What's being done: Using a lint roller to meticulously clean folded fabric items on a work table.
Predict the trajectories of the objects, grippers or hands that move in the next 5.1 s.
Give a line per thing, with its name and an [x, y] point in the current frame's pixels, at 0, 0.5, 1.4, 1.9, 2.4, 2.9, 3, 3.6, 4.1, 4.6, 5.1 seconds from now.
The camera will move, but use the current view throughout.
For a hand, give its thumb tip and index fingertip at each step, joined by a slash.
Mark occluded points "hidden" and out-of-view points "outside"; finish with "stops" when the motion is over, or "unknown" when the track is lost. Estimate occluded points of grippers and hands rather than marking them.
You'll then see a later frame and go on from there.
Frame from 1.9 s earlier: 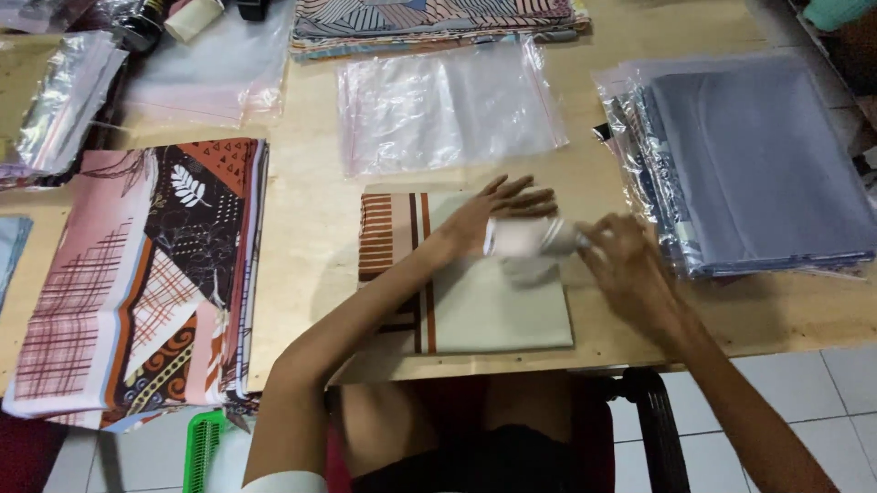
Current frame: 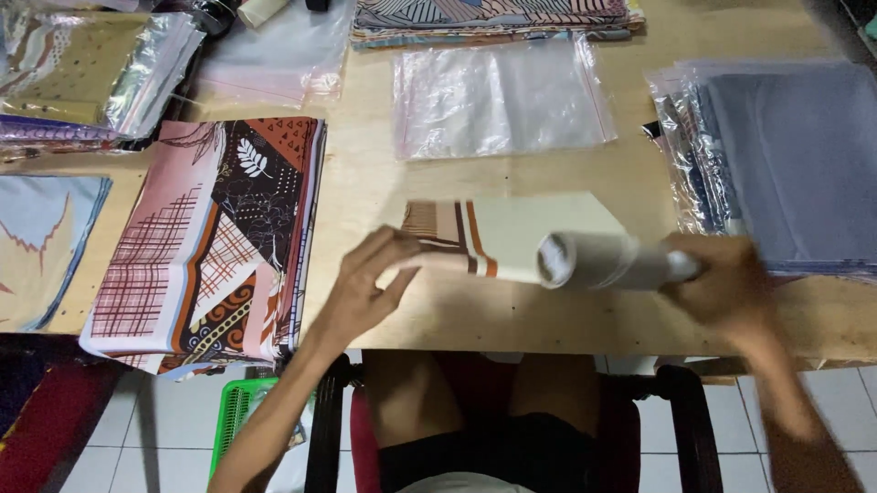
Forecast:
white lint roller: [619, 263] [811, 81] [569, 127] [592, 202] [553, 390] [561, 411] [572, 395] [593, 182] [484, 280] [570, 276] [544, 279]
cream scarf with brown and orange stripes: [510, 241] [526, 234] [485, 274] [488, 252] [492, 260] [493, 271] [491, 270] [491, 234] stops
left hand: [418, 265]/[427, 253] [391, 196]/[371, 152] [416, 165]/[408, 142] [407, 263]/[416, 264] [380, 353]/[432, 339] [418, 338]/[417, 320] [406, 313]/[412, 300] [418, 230]/[410, 198] [459, 274]/[457, 231] [460, 270]/[456, 224] [455, 260]/[457, 217]
right hand: [646, 272]/[655, 270] [748, 191]/[765, 184] [566, 189]/[581, 184] [599, 243]/[608, 215] [606, 361]/[570, 340] [576, 365]/[569, 348] [576, 355]/[573, 337] [572, 238]/[583, 230] [505, 340]/[494, 336] [562, 327]/[549, 337] [545, 335]/[534, 336]

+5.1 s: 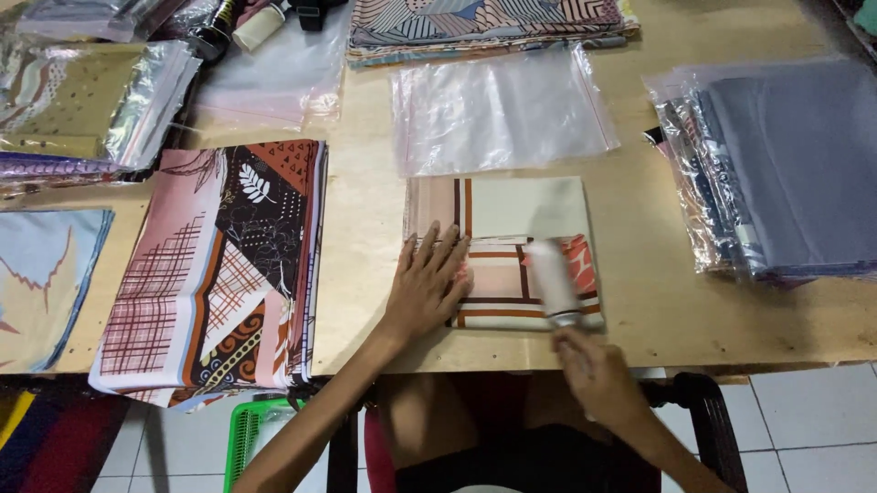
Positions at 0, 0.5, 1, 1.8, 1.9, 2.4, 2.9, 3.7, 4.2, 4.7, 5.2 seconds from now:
white lint roller: [558, 294] [567, 292] [597, 229] [435, 188] [439, 176] [542, 273] [545, 335] [526, 209] [615, 203] [587, 224] [592, 180]
left hand: [467, 281]/[467, 237] [506, 351]/[521, 302] [528, 365]/[544, 318] [493, 368]/[508, 317] [487, 352]/[498, 303] [474, 249]/[464, 212] [472, 248]/[463, 209] [481, 208]/[478, 176] [496, 223]/[503, 183] [597, 366]/[636, 324] [603, 342]/[639, 301]
right hand: [562, 352]/[551, 353] [612, 341]/[613, 307] [632, 262]/[626, 238] [472, 201]/[463, 189] [476, 196]/[469, 181] [551, 329]/[537, 322] [561, 393]/[547, 385] [518, 251]/[508, 252] [639, 251]/[646, 231] [629, 231]/[619, 219] [622, 203]/[621, 188]

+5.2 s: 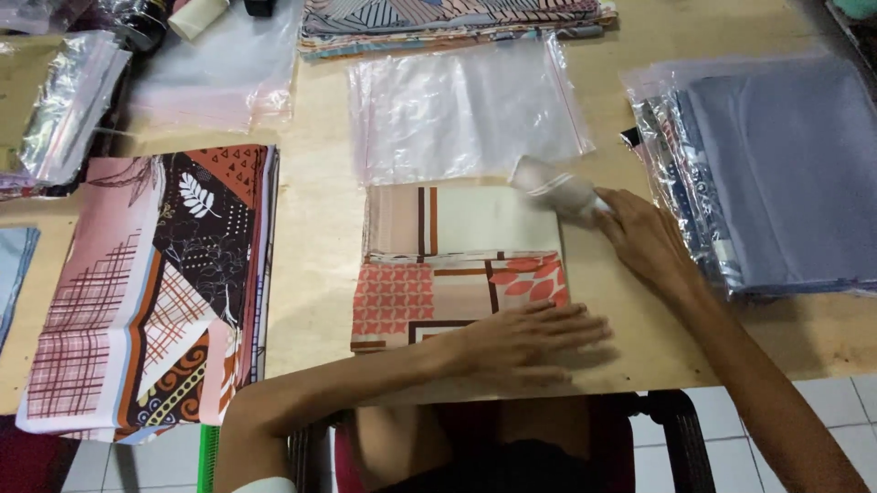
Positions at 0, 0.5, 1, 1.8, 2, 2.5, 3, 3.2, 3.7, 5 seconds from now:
white lint roller: [565, 192] [544, 210] [569, 166] [403, 229] [398, 205] [420, 358] [592, 349] [629, 316] [516, 292] [558, 176]
cream scarf with brown and orange stripes: [463, 267] [463, 267] [463, 267] [463, 267] [463, 267] [463, 267] [463, 267] [463, 267] [466, 274] [472, 318]
left hand: [570, 381]/[609, 335] [561, 350]/[596, 314] [562, 348]/[598, 316] [431, 414]/[433, 350] [423, 402]/[429, 342] [416, 319]/[394, 262] [437, 367]/[439, 313] [386, 377]/[412, 338] [362, 351]/[360, 351] [364, 240]/[361, 235]
right hand: [596, 217]/[595, 200] [582, 226]/[580, 213] [591, 196]/[594, 180] [446, 242]/[443, 232] [439, 219]/[435, 205] [421, 411]/[416, 417] [584, 408]/[571, 414] [605, 386]/[587, 381] [544, 368]/[537, 340] [558, 252]/[561, 239]

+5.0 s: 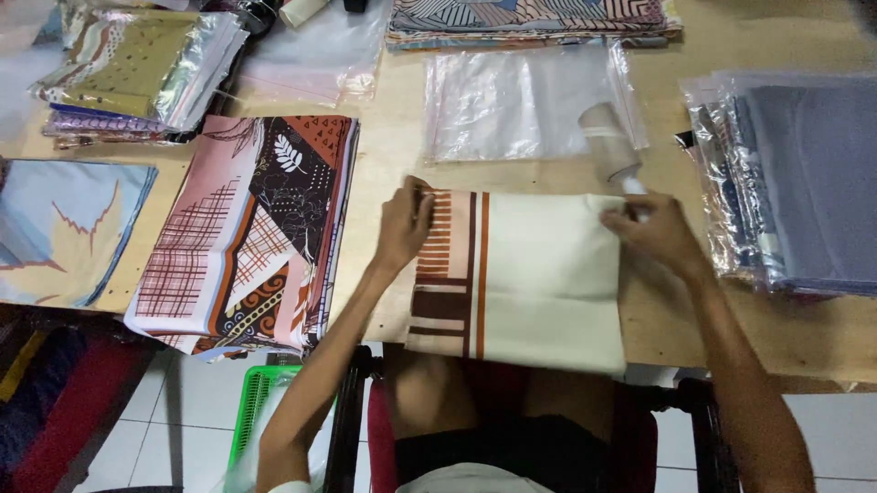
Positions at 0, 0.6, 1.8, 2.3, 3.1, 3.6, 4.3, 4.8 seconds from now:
white lint roller: [614, 152] [618, 149] [494, 224] [618, 203] [563, 264] [638, 324] [602, 206] [505, 227]
left hand: [432, 196]/[430, 192] [480, 245]/[467, 216] [485, 217]/[464, 183] [500, 231]/[486, 193] [547, 239]/[567, 204] [558, 239]/[583, 216] [609, 381]/[648, 345] [535, 334]/[556, 296]
right hand: [607, 221]/[610, 211] [617, 209]/[617, 192] [499, 269]/[491, 272] [609, 242]/[596, 242] [569, 325]/[558, 320] [636, 385]/[624, 368] [637, 224]/[637, 210] [557, 250]/[547, 226]

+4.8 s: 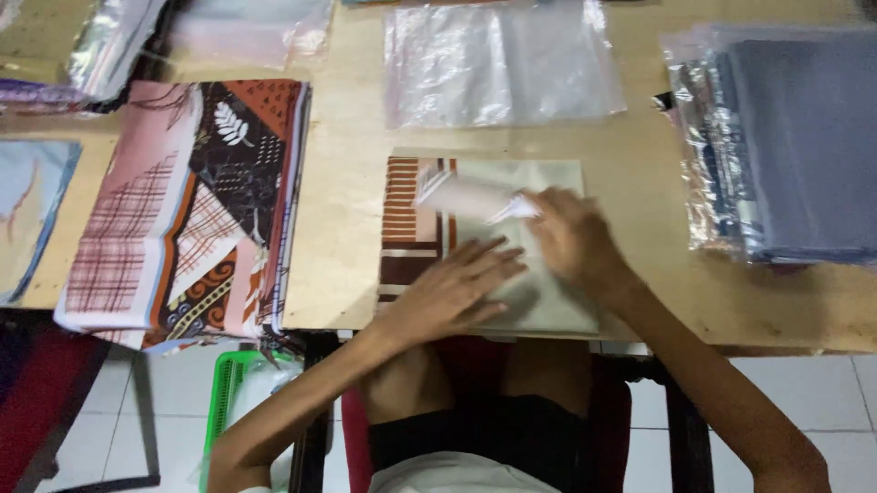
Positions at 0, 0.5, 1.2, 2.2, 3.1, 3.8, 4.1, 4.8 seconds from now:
white lint roller: [476, 200] [420, 159] [446, 240] [512, 317] [561, 181] [555, 229] [553, 158] [588, 331]
left hand: [508, 315]/[530, 274] [471, 309]/[488, 270] [418, 149]/[438, 155] [463, 274]/[469, 233] [591, 363]/[637, 314] [594, 364]/[637, 323] [596, 363]/[639, 318] [578, 227]/[608, 206]
right hand: [531, 223]/[520, 197] [458, 170]/[451, 155] [495, 259]/[483, 241] [523, 383]/[510, 382] [599, 199]/[593, 187] [594, 234]/[596, 220] [589, 171]/[591, 158] [636, 342]/[624, 318]

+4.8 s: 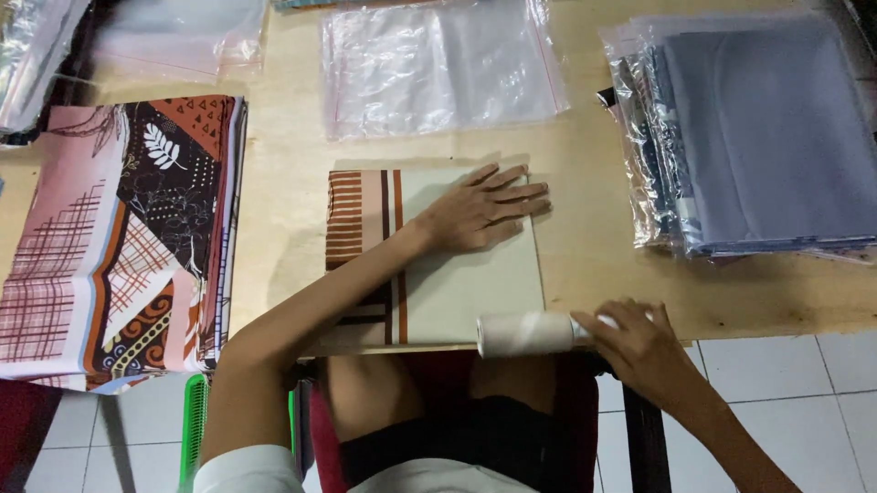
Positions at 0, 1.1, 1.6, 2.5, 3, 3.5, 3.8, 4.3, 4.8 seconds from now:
white lint roller: [543, 331] [516, 150] [375, 214] [374, 176] [380, 207] [388, 341] [373, 261] [316, 345] [375, 340]
left hand: [524, 229]/[551, 207] [529, 370]/[569, 301] [423, 351]/[441, 300] [424, 348]/[440, 299] [353, 180]/[378, 160] [353, 169]/[388, 163] [347, 163]/[386, 159] [344, 165]/[381, 167] [348, 271]/[365, 236]
right hand: [590, 340]/[576, 316] [548, 179]/[550, 167] [418, 219]/[406, 200] [410, 184]/[405, 171] [422, 227]/[412, 205] [436, 335]/[414, 317] [419, 285]/[414, 268] [363, 404]/[363, 373] [377, 386]/[362, 398]

